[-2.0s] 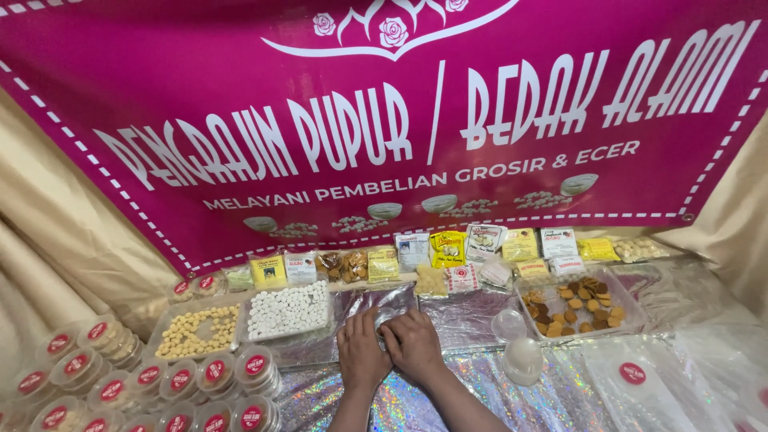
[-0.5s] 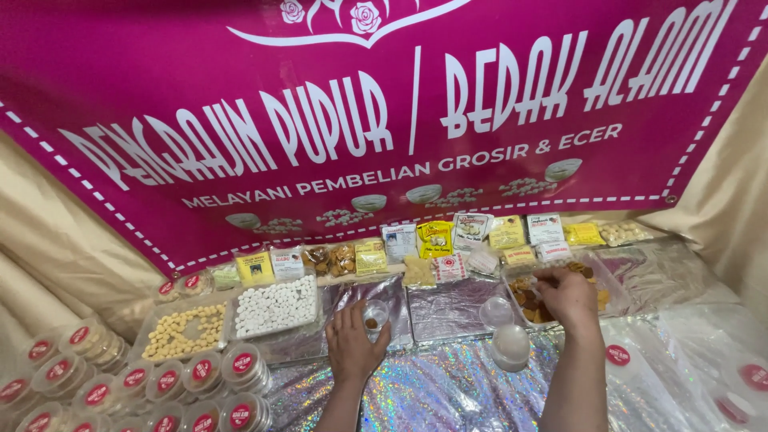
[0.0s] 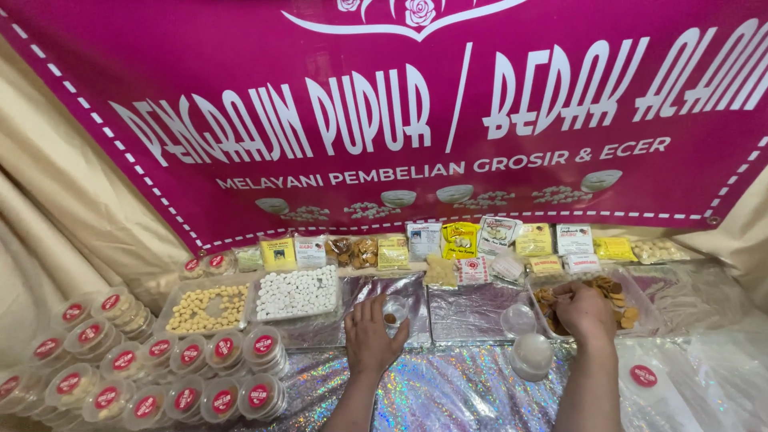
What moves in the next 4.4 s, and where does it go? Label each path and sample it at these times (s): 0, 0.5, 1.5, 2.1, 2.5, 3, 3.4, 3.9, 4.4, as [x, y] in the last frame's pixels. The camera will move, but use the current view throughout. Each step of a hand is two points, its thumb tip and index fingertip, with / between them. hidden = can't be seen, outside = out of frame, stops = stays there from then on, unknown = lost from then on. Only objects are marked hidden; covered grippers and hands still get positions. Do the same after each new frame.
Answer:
left hand: [407, 319]/[383, 297] [407, 320]/[383, 296] [401, 319]/[380, 297] [391, 325]/[377, 295] [388, 324]/[378, 295] [387, 322]/[376, 293] [386, 322]/[376, 293] [388, 322]/[377, 295] [397, 320]/[377, 295]
right hand: [562, 304]/[554, 295] [567, 291]/[567, 289] [399, 301]/[403, 300] [389, 313]/[389, 307] [387, 312]/[388, 305] [386, 312]/[386, 305] [385, 313]/[385, 306] [389, 310]/[387, 304] [400, 301]/[397, 299]

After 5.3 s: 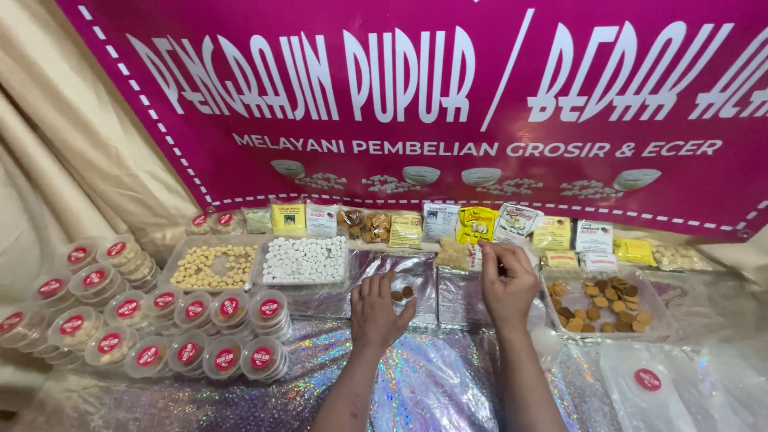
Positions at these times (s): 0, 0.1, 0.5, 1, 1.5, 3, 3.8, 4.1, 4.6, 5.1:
brown powder disc: hidden hidden hidden hidden hidden [486, 269] [422, 279] hidden hidden hidden
left hand: [413, 302]/[393, 275] [412, 302]/[392, 276] [414, 299]/[393, 274] [414, 299]/[393, 273] [415, 300]/[393, 274] [414, 299]/[393, 274] [424, 311]/[408, 278] [422, 318]/[410, 284] stops
right hand: [485, 245]/[481, 245] [517, 240]/[511, 239] [605, 265]/[603, 268] [575, 311]/[573, 306] [572, 312]/[569, 314] [493, 273]/[494, 270] [426, 281]/[427, 277] [423, 293]/[419, 288] [416, 297]/[412, 288] [412, 295]/[412, 294]

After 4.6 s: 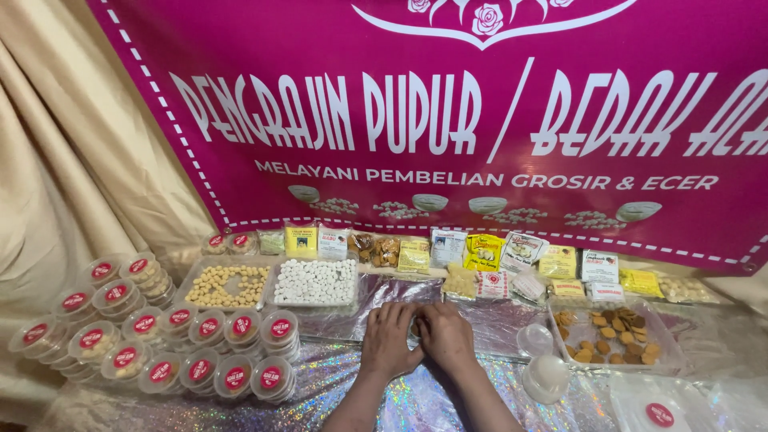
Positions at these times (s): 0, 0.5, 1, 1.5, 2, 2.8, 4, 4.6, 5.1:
small clear plastic cup: [415, 328] [414, 328] [414, 327] [414, 328] [414, 326] [417, 323] [409, 333] [401, 352] [389, 346]
brown powder disc: hidden hidden hidden hidden hidden [417, 319] [405, 325] [398, 344] hidden
left hand: [422, 343]/[414, 308] [422, 343]/[412, 307] [421, 342]/[412, 308] [422, 342]/[412, 308] [421, 342]/[412, 308] [425, 338]/[411, 305] [420, 337]/[399, 311] [412, 362]/[392, 336] [405, 353]/[371, 320]
right hand: [422, 321]/[418, 313] [418, 320]/[418, 318] [419, 320]/[419, 318] [420, 319]/[419, 319] [419, 319]/[419, 320] [427, 305]/[428, 296] [436, 322]/[437, 305] [431, 342]/[437, 321] [431, 348]/[438, 327]

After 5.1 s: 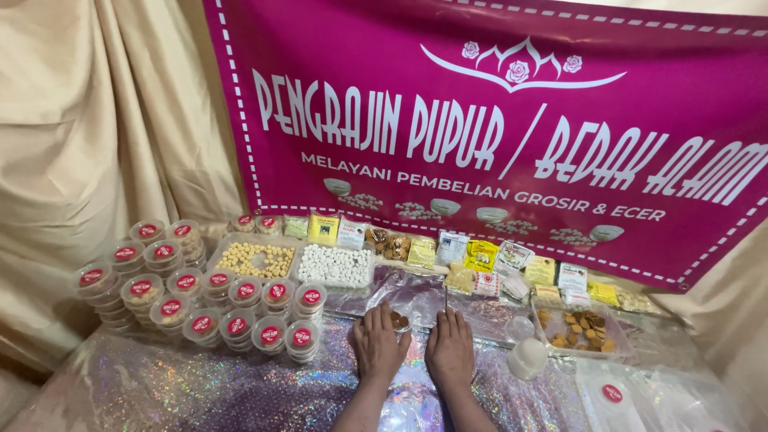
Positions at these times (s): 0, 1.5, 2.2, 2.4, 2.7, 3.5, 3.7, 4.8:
right hand: [434, 328]/[440, 311] [434, 328]/[440, 311] [434, 328]/[441, 312] [434, 328]/[441, 312] [433, 327]/[441, 311] [435, 329]/[441, 313] [436, 329]/[442, 312] [638, 383]/[641, 389]

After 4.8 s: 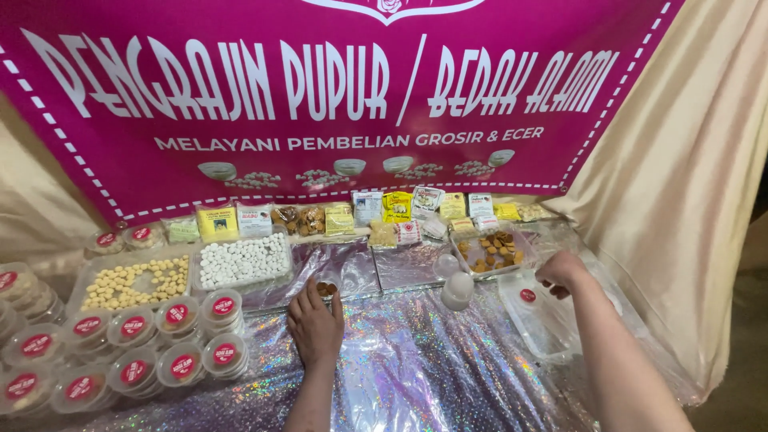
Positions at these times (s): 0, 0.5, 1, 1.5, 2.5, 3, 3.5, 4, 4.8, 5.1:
clear round lid with red label: hidden hidden hidden [349, 250] [320, 275] [319, 275] [318, 274] [320, 277] stops
left hand: [337, 295]/[312, 279] [337, 295]/[311, 279] [338, 294]/[312, 278] [332, 289]/[302, 274] [319, 295]/[306, 273] [316, 296]/[306, 273] [318, 295]/[308, 271] [318, 306]/[306, 275] [324, 294]/[299, 275] [325, 295]/[302, 278]
right hand: [541, 280]/[544, 284] [517, 306]/[525, 280] [539, 254]/[549, 248] [335, 263]/[345, 237] [313, 286]/[317, 259] [314, 284]/[317, 260] [310, 282]/[315, 261] [314, 289]/[325, 255] [329, 281]/[325, 265] [332, 279]/[330, 268]

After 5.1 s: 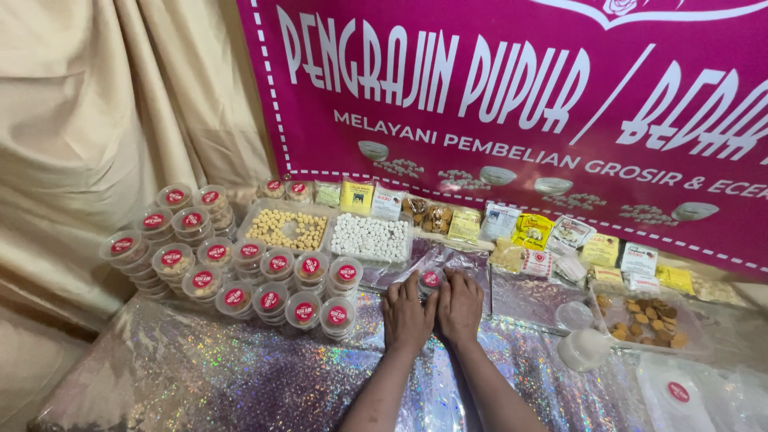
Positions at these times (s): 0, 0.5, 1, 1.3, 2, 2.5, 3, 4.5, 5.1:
small clear plastic cup: [430, 283] [456, 248] [457, 240] [457, 240] [460, 238] [458, 239] [449, 262] hidden hidden
clear round lid with red label: [430, 278] [456, 242] [457, 235] [457, 235] [460, 232] [458, 234] [448, 257] hidden hidden
left hand: [436, 296]/[418, 272] [453, 248]/[452, 227] [450, 217]/[457, 223] [452, 217]/[454, 222] [454, 214]/[460, 234] [450, 219]/[457, 237] [436, 248]/[438, 250] [224, 272]/[230, 274] [234, 256]/[241, 254]
right hand: [444, 283]/[445, 272] [472, 242]/[469, 246] [464, 219]/[458, 236] [463, 219]/[458, 238] [463, 221]/[458, 241] [461, 221]/[456, 242] [456, 239]/[455, 255] [240, 287]/[245, 292] [257, 273]/[258, 277]

